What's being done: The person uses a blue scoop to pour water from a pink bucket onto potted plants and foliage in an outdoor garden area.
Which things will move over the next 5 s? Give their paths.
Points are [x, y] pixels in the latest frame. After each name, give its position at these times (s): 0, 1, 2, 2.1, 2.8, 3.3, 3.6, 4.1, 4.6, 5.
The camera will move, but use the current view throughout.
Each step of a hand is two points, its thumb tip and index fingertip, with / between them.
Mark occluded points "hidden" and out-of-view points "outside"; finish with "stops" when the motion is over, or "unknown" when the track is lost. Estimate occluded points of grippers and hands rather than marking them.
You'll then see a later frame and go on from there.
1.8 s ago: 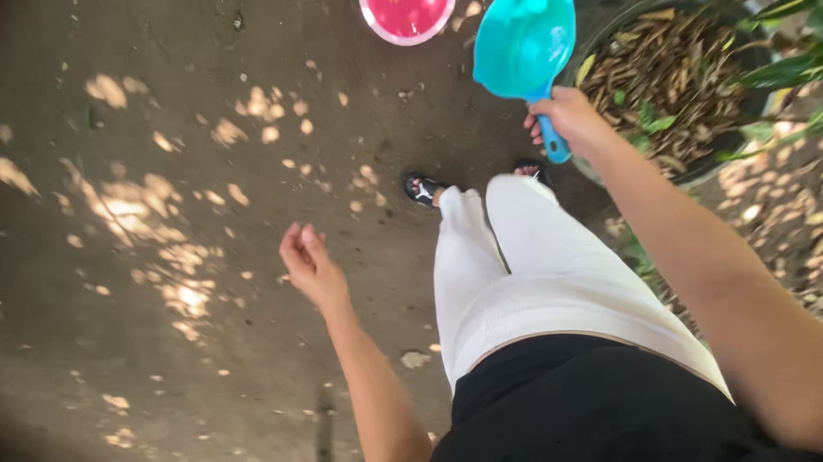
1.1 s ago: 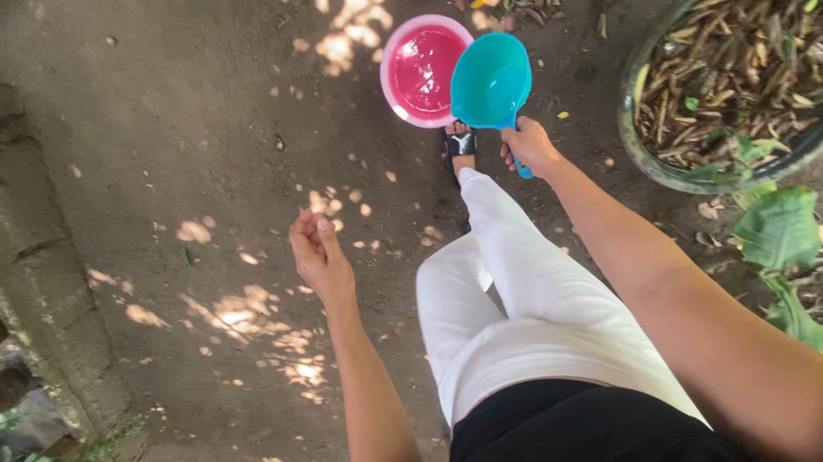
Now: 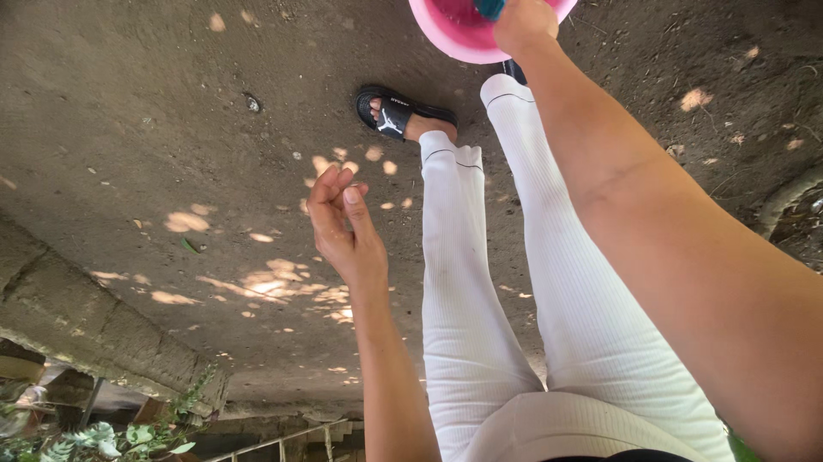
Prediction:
blue plastic water scoop: [489, 8] outside hidden hidden hidden hidden hidden hidden hidden hidden
left hand: [351, 189]/[337, 171] [61, 429]/[35, 393] unknown
right hand: [509, 17]/[514, 15] [578, 91]/[556, 132] unknown

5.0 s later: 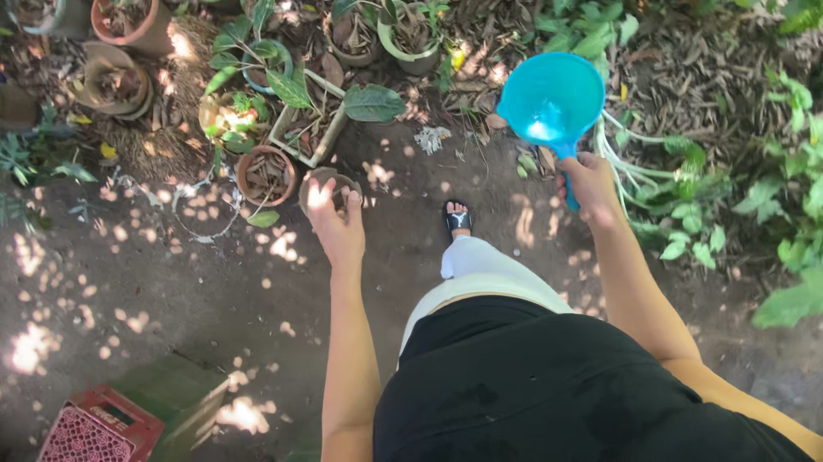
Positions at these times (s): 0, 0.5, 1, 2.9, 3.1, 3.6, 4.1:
blue plastic water scoop: [553, 105] outside outside hidden outside outside outside
left hand: [357, 197]/[335, 183] [296, 100]/[270, 90] [241, 68]/[216, 60] [175, 55]/[159, 54] [177, 46]/[162, 45] [178, 34]/[168, 33] [152, 43]/[144, 44]
right hand: [562, 164]/[562, 172] outside outside unknown

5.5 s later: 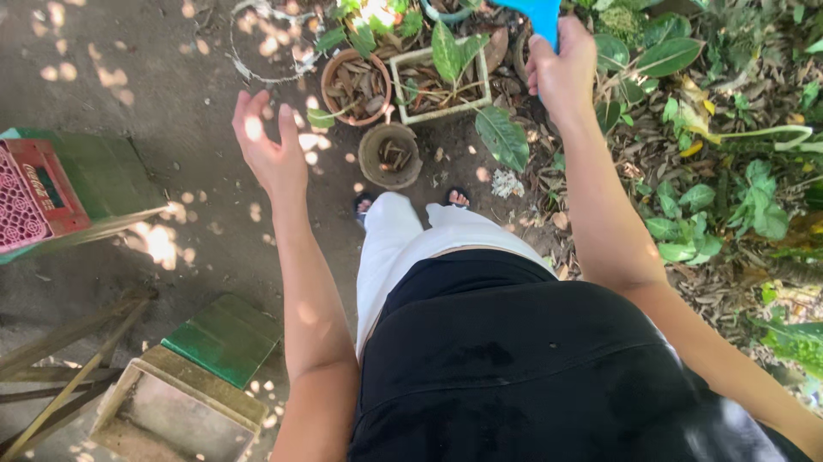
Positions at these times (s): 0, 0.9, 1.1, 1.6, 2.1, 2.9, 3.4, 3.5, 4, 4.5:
blue plastic water scoop: [535, 10] [378, 51] [370, 44] [404, 60] [435, 41] outside outside outside outside outside
left hand: [285, 110]/[264, 96] [182, 69]/[168, 48] [197, 72]/[181, 49] [205, 91]/[191, 70] [226, 92]/[213, 72] outside outside outside outside outside
right hand: [534, 36]/[537, 41] [389, 98]/[396, 99] [383, 89]/[394, 90] [397, 67]/[409, 55] [432, 64]/[437, 65] outside outside outside outside outside

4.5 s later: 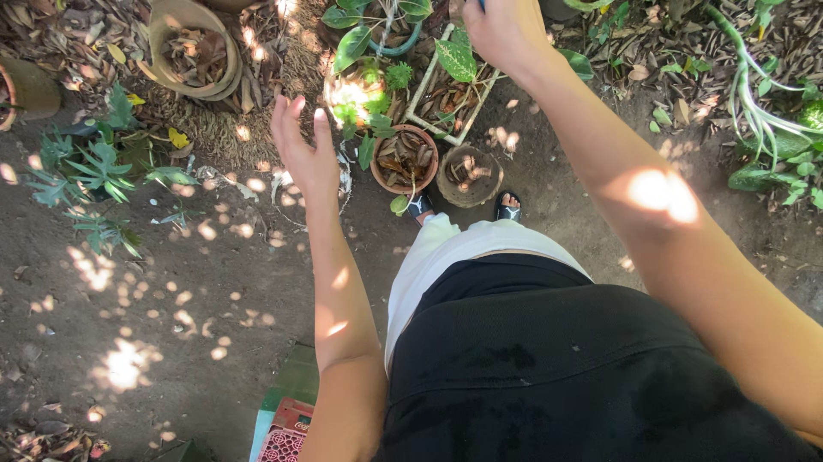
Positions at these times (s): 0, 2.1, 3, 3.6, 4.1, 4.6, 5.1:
blue plastic water scoop: [481, 5] hidden [741, 198] outside outside outside outside
left hand: [321, 115]/[303, 100] [289, 119]/[272, 107] [572, 80]/[573, 53] [787, 283]/[807, 258] outside outside outside
right hand: [472, 3]/[479, 3] outside [700, 232]/[685, 232] [787, 413]/[771, 404] [804, 445]/[790, 436] outside outside

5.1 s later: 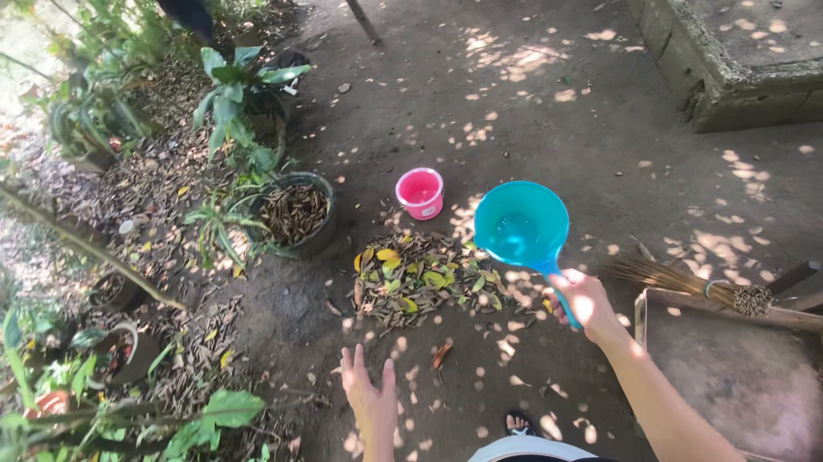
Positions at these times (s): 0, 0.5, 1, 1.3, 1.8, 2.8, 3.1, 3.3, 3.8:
blue plastic water scoop: [522, 230] [551, 201] [523, 138] [526, 123] [527, 75] [466, 50] [446, 55] [432, 77] [428, 149]
left hand: [390, 365]/[357, 348] [405, 281]/[384, 268] [388, 202]/[369, 187] [389, 187]/[371, 174] [413, 144]/[394, 138] [410, 119]/[392, 119] [404, 109]/[386, 113] [408, 117]/[392, 126] [422, 136]/[409, 147]
right hand: [551, 277]/[548, 287] [572, 242]/[568, 253] [538, 178]/[538, 187] [538, 153]/[538, 161] [547, 93]/[548, 102] [490, 54]/[492, 60] [471, 55]/[472, 61] [457, 71]/[461, 75] [442, 139]/[443, 139]

